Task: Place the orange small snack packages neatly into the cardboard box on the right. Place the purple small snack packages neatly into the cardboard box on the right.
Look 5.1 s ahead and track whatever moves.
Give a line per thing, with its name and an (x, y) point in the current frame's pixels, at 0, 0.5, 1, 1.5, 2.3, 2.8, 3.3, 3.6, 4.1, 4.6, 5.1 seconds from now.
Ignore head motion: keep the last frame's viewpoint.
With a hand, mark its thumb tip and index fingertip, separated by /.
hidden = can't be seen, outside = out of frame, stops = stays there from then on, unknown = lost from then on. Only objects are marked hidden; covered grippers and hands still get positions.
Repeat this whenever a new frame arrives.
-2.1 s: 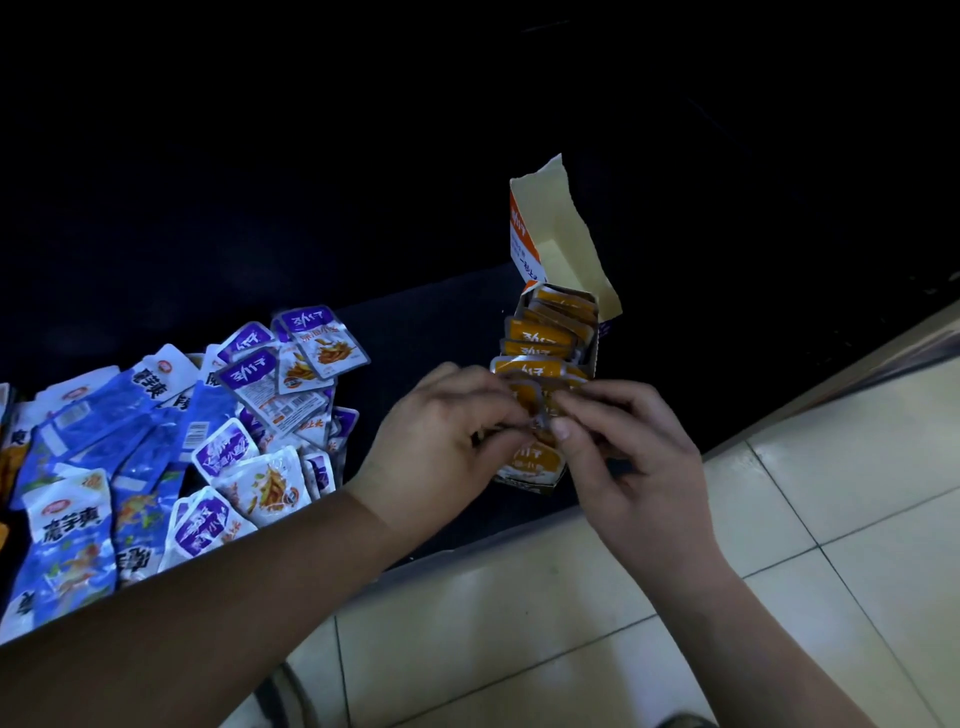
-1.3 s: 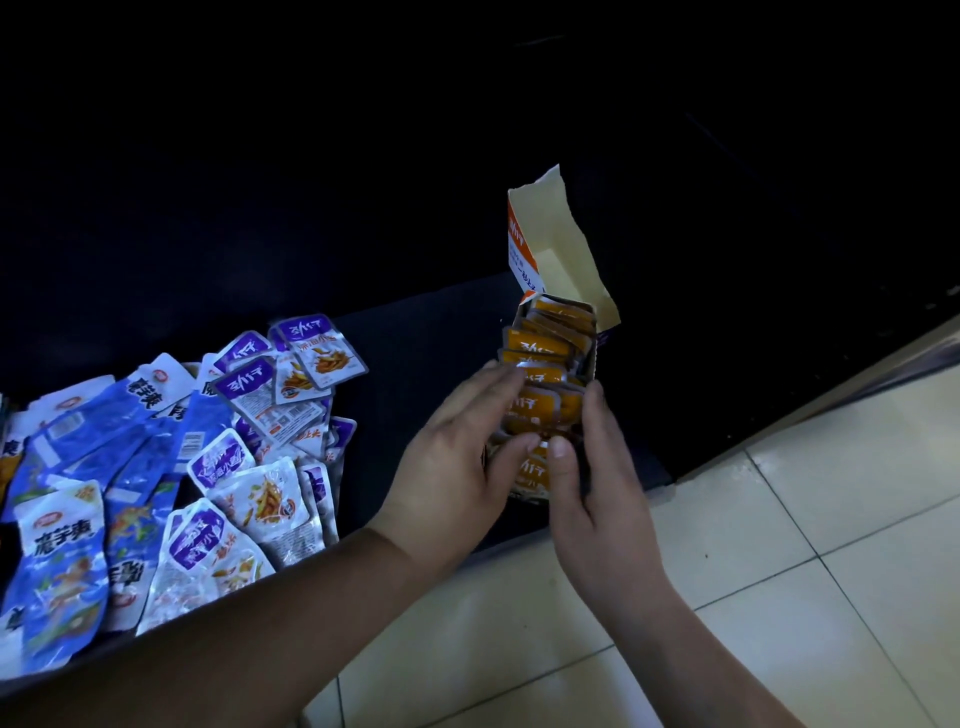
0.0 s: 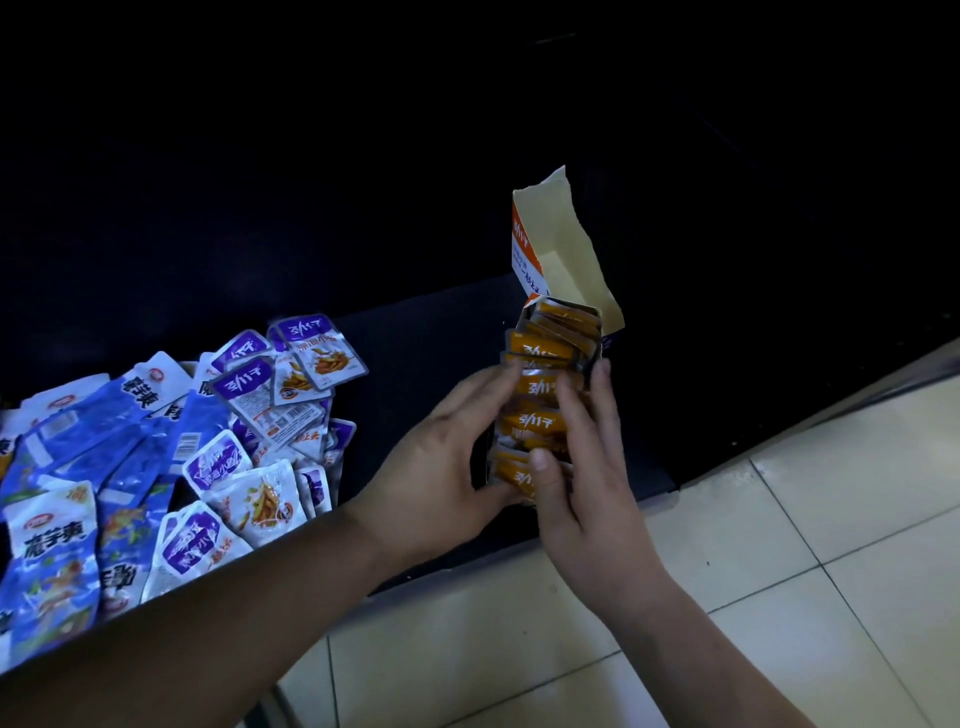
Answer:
cardboard box of orange snack packets: (545, 396) (547, 397) (546, 397) (546, 398) (466, 292) stops
torn open cardboard box: (562, 252) (562, 252) (562, 252) (562, 252) (562, 252) (551, 252) (560, 351) (558, 388) (544, 402) stops
stack of purple snack packets: hidden hidden hidden hidden hidden hidden hidden hidden (164, 561) (209, 525) (296, 503)
left hand: (529, 483)/(514, 360) (534, 457)/(544, 379) (544, 452)/(548, 373) (515, 488)/(485, 394) (456, 350)/(426, 296) (447, 338)/(431, 323) (469, 416)/(483, 410) (446, 467)/(459, 460) (281, 512)/(286, 504) (271, 574)/(264, 497) (318, 525)/(269, 479)
right hand: (538, 451)/(562, 377) (555, 440)/(561, 377) (560, 433)/(576, 366) (541, 488)/(607, 417) (487, 345)/(489, 319) (532, 314)/(547, 286) (522, 452)/(541, 441) (496, 496)/(504, 458) (318, 512)/(303, 526) (298, 517)/(307, 430) (350, 479)/(366, 470)

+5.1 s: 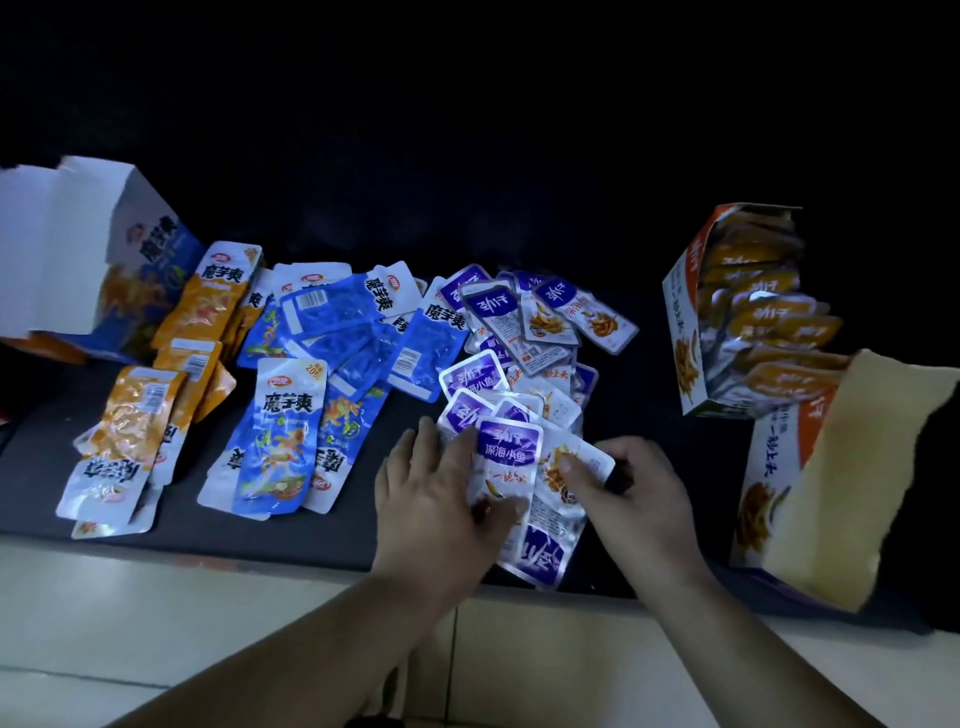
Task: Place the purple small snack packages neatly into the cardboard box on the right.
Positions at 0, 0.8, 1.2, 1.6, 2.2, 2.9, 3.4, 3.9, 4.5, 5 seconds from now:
stack of purple snack packets: (533, 473) (498, 456) (513, 478) (520, 477) (539, 490) (550, 493) (555, 492) (541, 485) (587, 515) (551, 508)
left hand: (527, 498)/(478, 428) (424, 473)/(431, 416) (473, 488)/(444, 411) (516, 498)/(501, 430) (513, 483)/(489, 429) (502, 474)/(474, 421) (512, 466)/(514, 410) (548, 491)/(532, 433) (549, 523)/(551, 456) (506, 516)/(527, 437)
right hand: (565, 464)/(586, 462) (578, 453)/(593, 461) (573, 508)/(560, 454) (536, 482)/(554, 399) (535, 473)/(568, 381) (549, 485)/(606, 380) (552, 485)/(569, 394) (567, 469)/(576, 383) (568, 491)/(603, 419) (551, 466)/(544, 422)

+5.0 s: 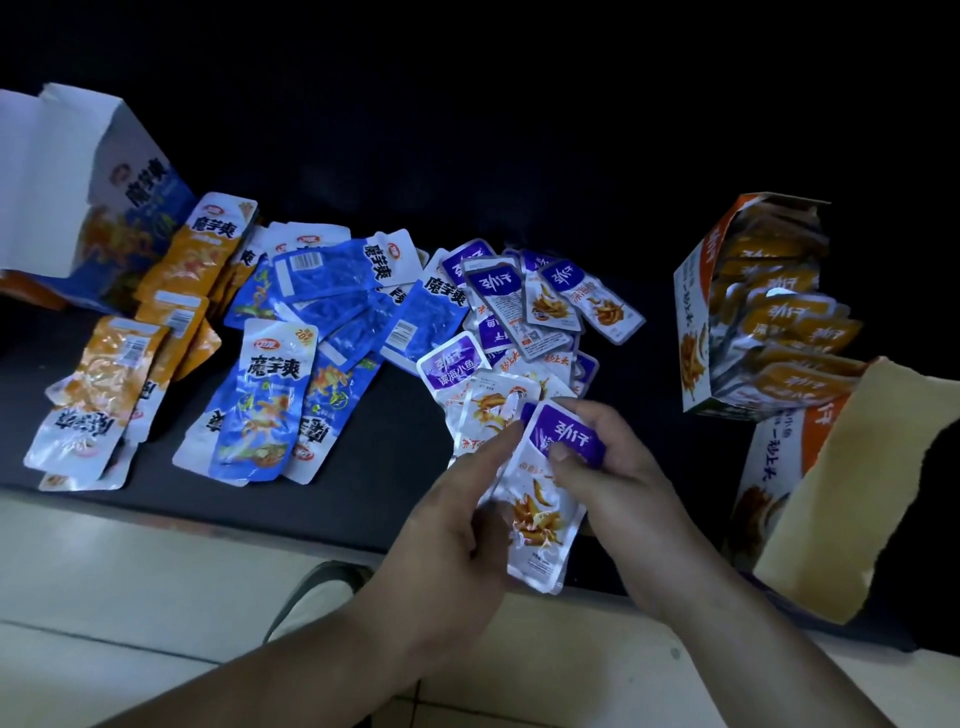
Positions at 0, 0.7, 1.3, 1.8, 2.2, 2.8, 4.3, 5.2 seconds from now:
stack of purple snack packets: (540, 495) (601, 500) (598, 502) (621, 480) (558, 497) (584, 483) (613, 493) (594, 487)
purple snack packet: (489, 417) (495, 422) (514, 411) (529, 479) (552, 494) (584, 483) hidden hidden
purple snack packet: hidden hidden hidden hidden hidden hidden (543, 474) (595, 484)
left hand: (492, 500)/(520, 420) (501, 446)/(460, 388) (516, 446)/(509, 397) (494, 461)/(510, 382) (525, 448)/(545, 396) (578, 496)/(557, 404) (480, 468)/(521, 455) (586, 492)/(561, 373)
right hand: (543, 453)/(540, 406) (600, 460)/(615, 405) (599, 468)/(618, 421) (612, 438)/(620, 384) (563, 433)/(561, 391) (579, 436)/(600, 387) (604, 460)/(609, 397) (580, 442)/(609, 361)

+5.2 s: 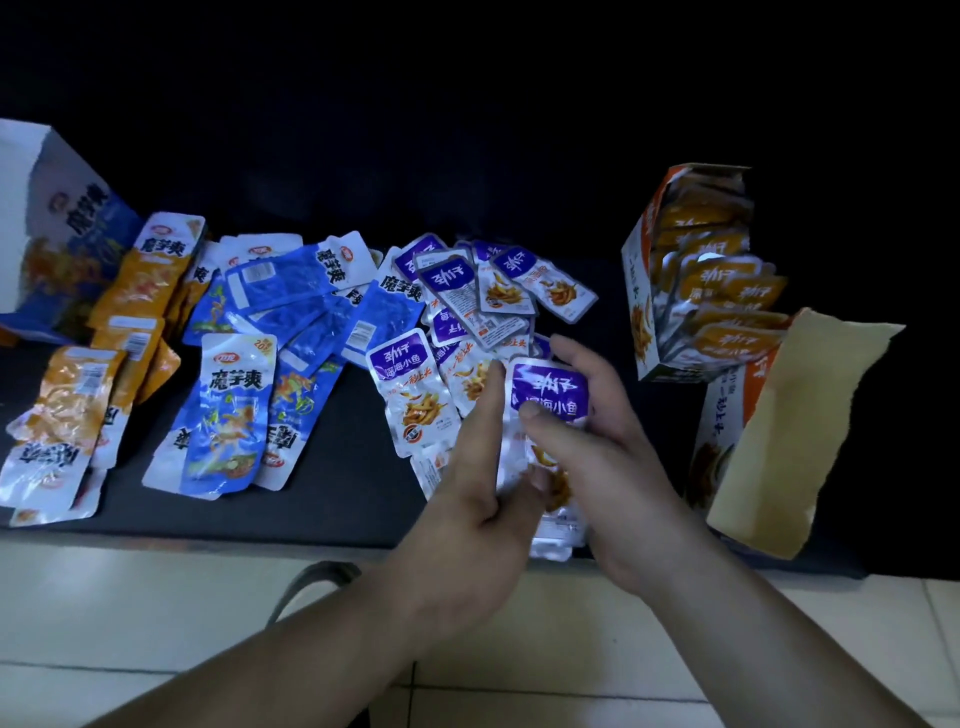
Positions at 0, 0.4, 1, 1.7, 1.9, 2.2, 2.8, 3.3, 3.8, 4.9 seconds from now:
torn open cardboard box: (783, 431) (783, 431) (783, 431) (780, 511) (732, 487) (825, 464) (705, 454) (692, 443) (715, 438) (719, 437)
stack of purple snack packets: (545, 458) (746, 406) (857, 479) (803, 421) (772, 435) (787, 427) (741, 415) (772, 415) (772, 418) (782, 415)
purple snack packet: (545, 455) (795, 408) (929, 496) (845, 436) (804, 447) hidden hidden hidden hidden hidden
left hand: (537, 463)/(502, 354) (789, 448)/(789, 339) (896, 511)/(901, 490) (719, 539)/(715, 499) (698, 512)/(680, 478) (794, 504)/(810, 489) (701, 443)/(686, 409) (781, 447)/(765, 383) (752, 452)/(773, 387) (793, 475)/(790, 416)
right hand: (529, 417)/(548, 338) (773, 335)/(860, 284) (940, 471)/outside (832, 415)/(922, 329) (782, 431)/(879, 353) (788, 447)/(855, 386) (739, 434)/(825, 377) (790, 443)/(835, 370) (835, 459)/(901, 395) (845, 463)/(900, 429)

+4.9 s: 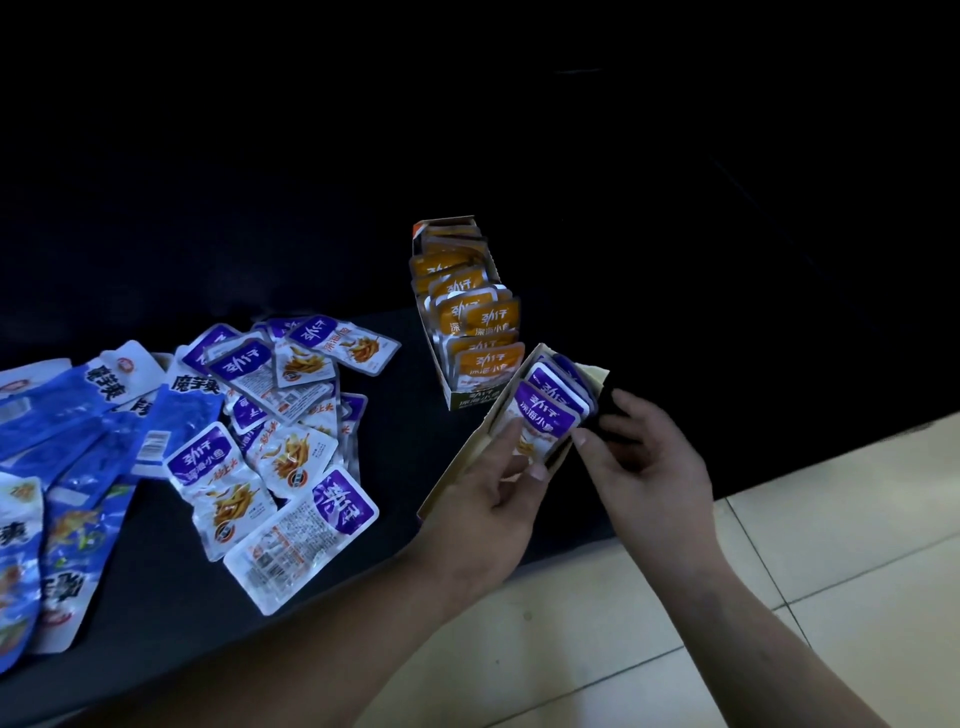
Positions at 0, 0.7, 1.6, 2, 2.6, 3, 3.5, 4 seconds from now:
torn open cardboard box: (507, 443) (540, 433) stops
bunch of purple snack packets: hidden (269, 361) (272, 371) (237, 438) (254, 459) (262, 432) (223, 501) (269, 488)
left hand: (541, 462)/(535, 412) (315, 555)/(310, 474) (281, 538)/(277, 470) (222, 567)/(245, 499) (239, 526)/(214, 479) (276, 442)/(245, 389) (244, 527)/(200, 454) (285, 544)/(263, 464)
right hand: (583, 438)/(614, 398) (353, 530)/(351, 489) (255, 394)/(265, 354) (275, 455)/(274, 391) (298, 451)/(305, 438) (272, 438)/(297, 353) (271, 480)/(277, 443) (304, 463)/(330, 403)

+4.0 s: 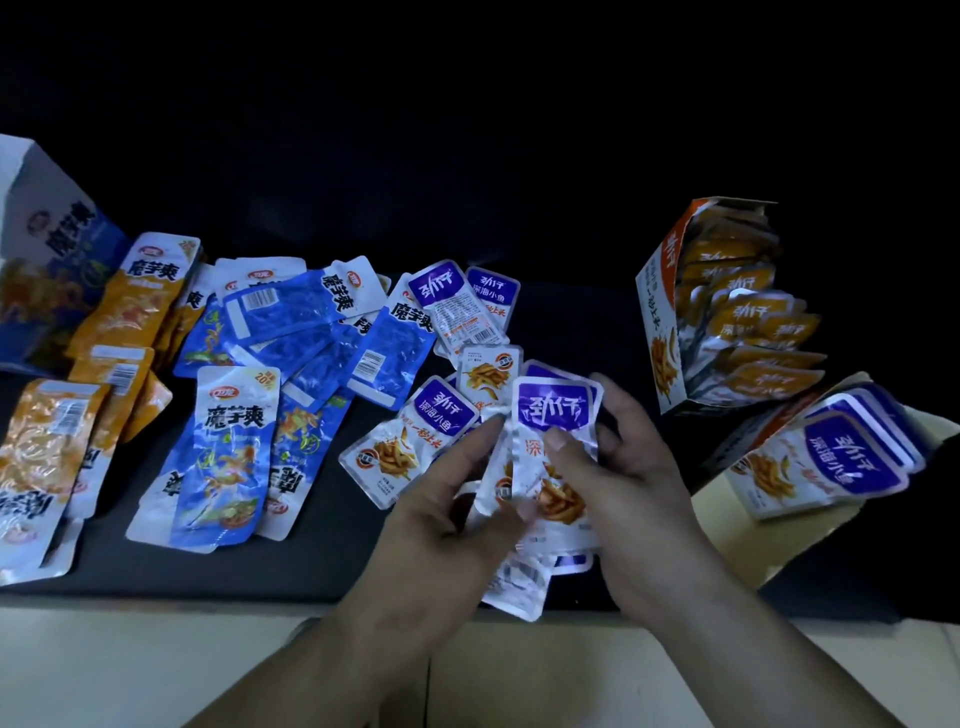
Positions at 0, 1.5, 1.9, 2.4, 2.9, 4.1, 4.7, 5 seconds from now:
torn open cardboard box: (790, 488) (790, 488) (790, 488) (790, 488) (790, 488) (790, 488) (805, 510) (794, 494)
bunch of purple snack packets: (546, 462) (573, 477) (578, 480) (720, 516) (831, 596) (850, 555) (858, 479) (813, 473)
left hand: (529, 521)/(521, 429) (510, 503)/(497, 443) (509, 507)/(535, 465) (668, 540)/(673, 457) (797, 588)/(794, 521) (814, 630)/(755, 452) (774, 601)/(757, 462) (773, 590)/(744, 456)
right hand: (550, 438)/(581, 379) (576, 445)/(606, 379) (585, 435)/(624, 377) (717, 472)/(753, 402) (830, 532)/(833, 509) (830, 525)/(859, 449) (845, 485)/(887, 380) (801, 494)/(849, 401)

